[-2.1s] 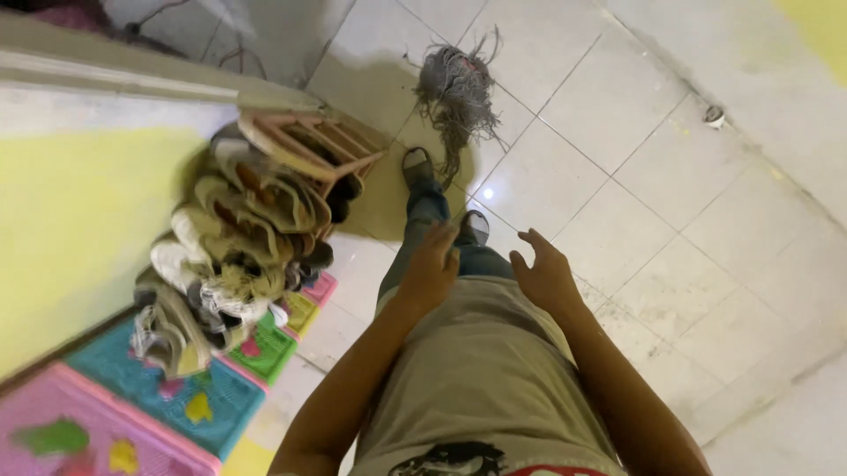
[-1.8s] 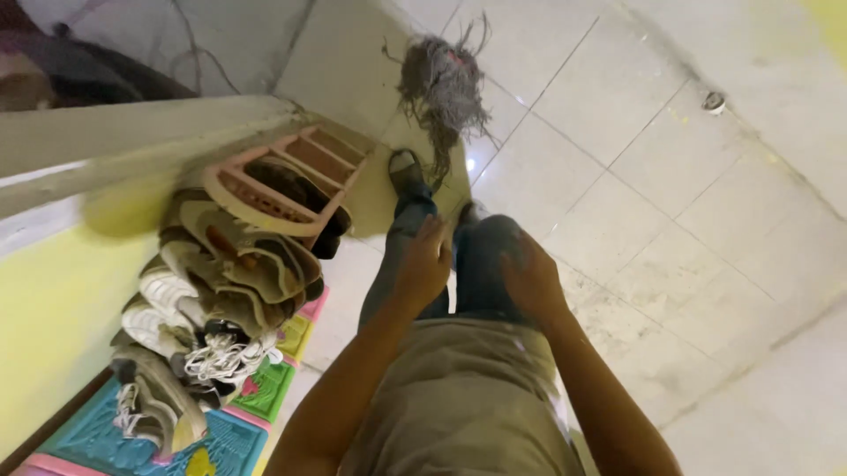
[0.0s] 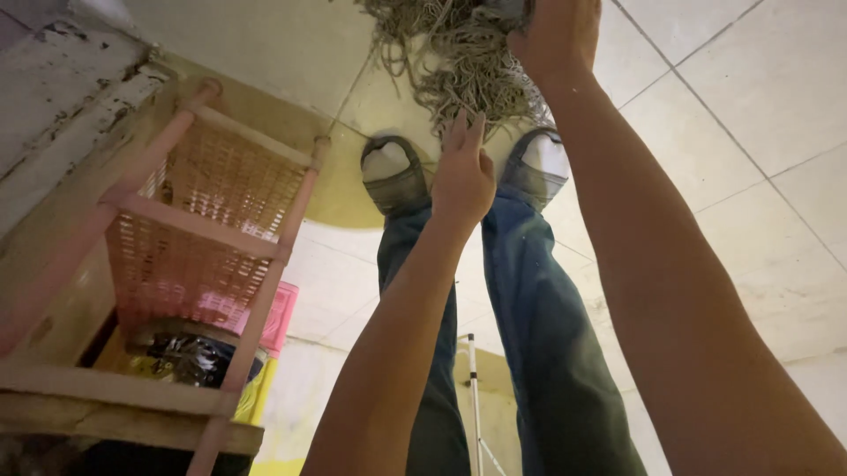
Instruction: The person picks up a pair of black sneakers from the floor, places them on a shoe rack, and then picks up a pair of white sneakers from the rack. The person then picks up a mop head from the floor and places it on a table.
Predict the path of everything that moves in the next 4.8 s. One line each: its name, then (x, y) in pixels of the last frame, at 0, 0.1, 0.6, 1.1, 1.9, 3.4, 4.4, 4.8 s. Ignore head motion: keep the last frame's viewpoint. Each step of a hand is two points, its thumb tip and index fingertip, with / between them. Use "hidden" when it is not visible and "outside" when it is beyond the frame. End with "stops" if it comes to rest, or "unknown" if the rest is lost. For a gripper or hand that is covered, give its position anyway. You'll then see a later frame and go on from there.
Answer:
gray string mop head: (466, 46) (466, 47) (580, 279) hidden hidden hidden hidden hidden
left hand: (481, 153)/(480, 111) (483, 156)/(478, 110) (581, 402)/(557, 324) unknown
right hand: (517, 39)/(538, 14) (521, 48)/(545, 7) (578, 359)/(603, 298) unknown

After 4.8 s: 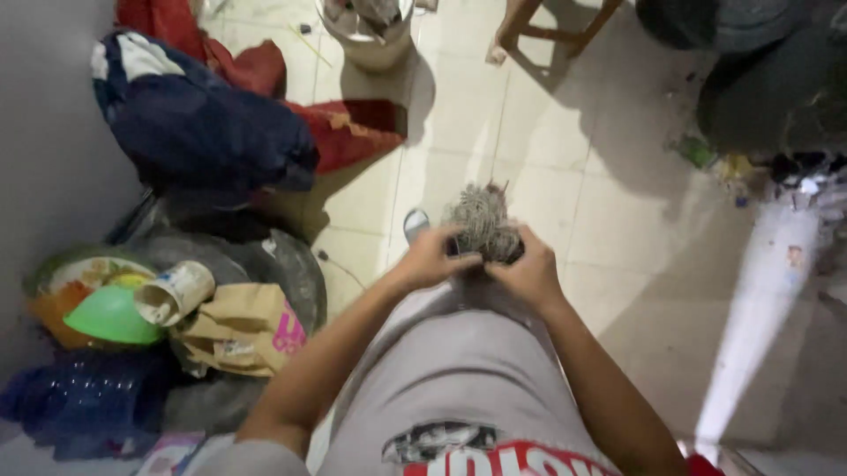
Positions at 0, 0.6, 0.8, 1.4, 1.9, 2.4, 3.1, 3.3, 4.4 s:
gray string mop head: (480, 225) (498, 43) outside (445, 17) (445, 17) (445, 17) hidden hidden hidden
left hand: (477, 253)/(468, 225) (446, 61)/(437, 44) (447, 6)/outside outside (421, 44)/(388, 35) (391, 218)/(350, 222) (365, 374)/(331, 406) (343, 407)/(317, 445) outside
right hand: (487, 256)/(500, 220) (523, 32)/(529, 30) outside outside outside (379, 162)/(331, 154) (343, 356)/(307, 377) (316, 387)/(288, 415) outside

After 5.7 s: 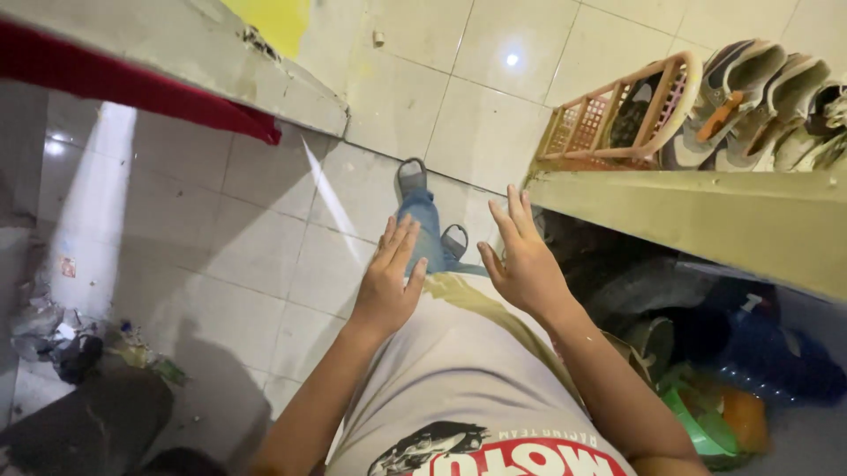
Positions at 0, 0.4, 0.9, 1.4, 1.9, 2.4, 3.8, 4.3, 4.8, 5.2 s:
left hand: (423, 263)/(415, 225) (426, 135)/(426, 89) outside outside outside outside outside outside outside outside
right hand: (482, 248)/(492, 202) (484, 129)/(504, 77) outside outside outside outside outside outside unknown

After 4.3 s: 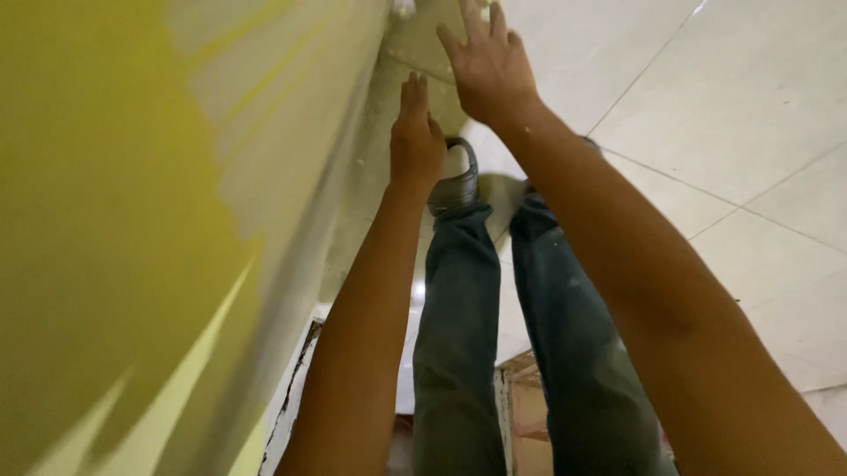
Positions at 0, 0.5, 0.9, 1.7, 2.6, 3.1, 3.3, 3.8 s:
round white electrical socket: (402, 7) (437, 39) (465, 64) outside hidden outside outside outside
left hand: (426, 118)/(424, 77) (426, 119)/(414, 80) (435, 147)/(418, 106) outside unknown

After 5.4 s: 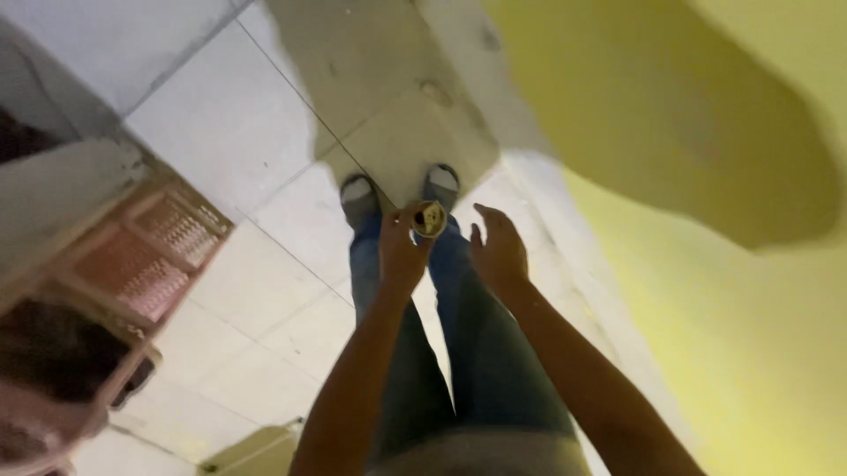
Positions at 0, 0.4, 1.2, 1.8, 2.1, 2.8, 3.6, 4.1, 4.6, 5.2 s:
round white electrical socket: (427, 219) (409, 165) (407, 148) (372, 160) (403, 288) (341, 456) outside hidden hidden hidden
small beige cylindrical fitting: (434, 93) (434, 93) (454, 167) (477, 256) (480, 291) (427, 391) outside hidden hidden hidden
left hand: (431, 227)/(418, 200) (408, 178)/(402, 151) (411, 162)/(399, 137) (392, 190)/(364, 148) (422, 313)/(383, 264) outside/(306, 433) outside unknown
right hand: (474, 221)/(476, 200) (443, 152)/(447, 136) unknown

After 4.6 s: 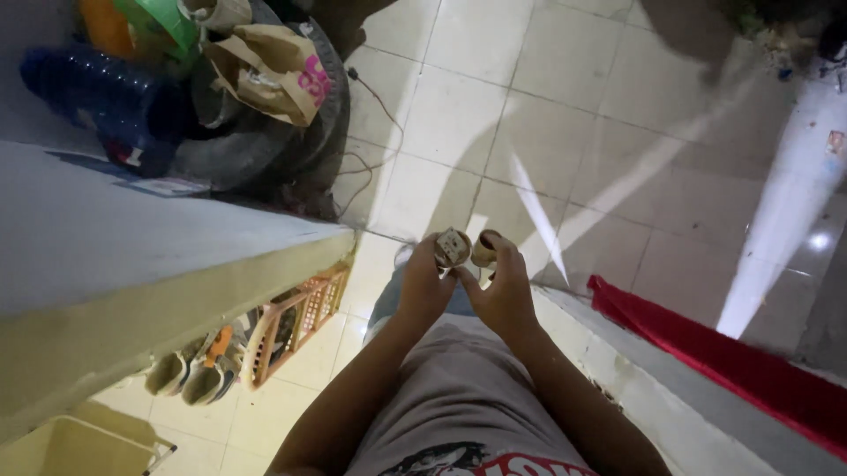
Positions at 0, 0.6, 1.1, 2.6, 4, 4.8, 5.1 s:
round white electrical socket: (451, 247) (412, 78) outside outside outside outside outside
small beige cylindrical fitting: (486, 249) (443, 74) outside outside hidden outside outside
left hand: (456, 270)/(443, 235) (428, 134)/(416, 94) (431, 2)/outside outside outside outside outside
right hand: (458, 270)/(485, 234) (426, 128)/(457, 89) (440, 1)/outside outside outside outside outside

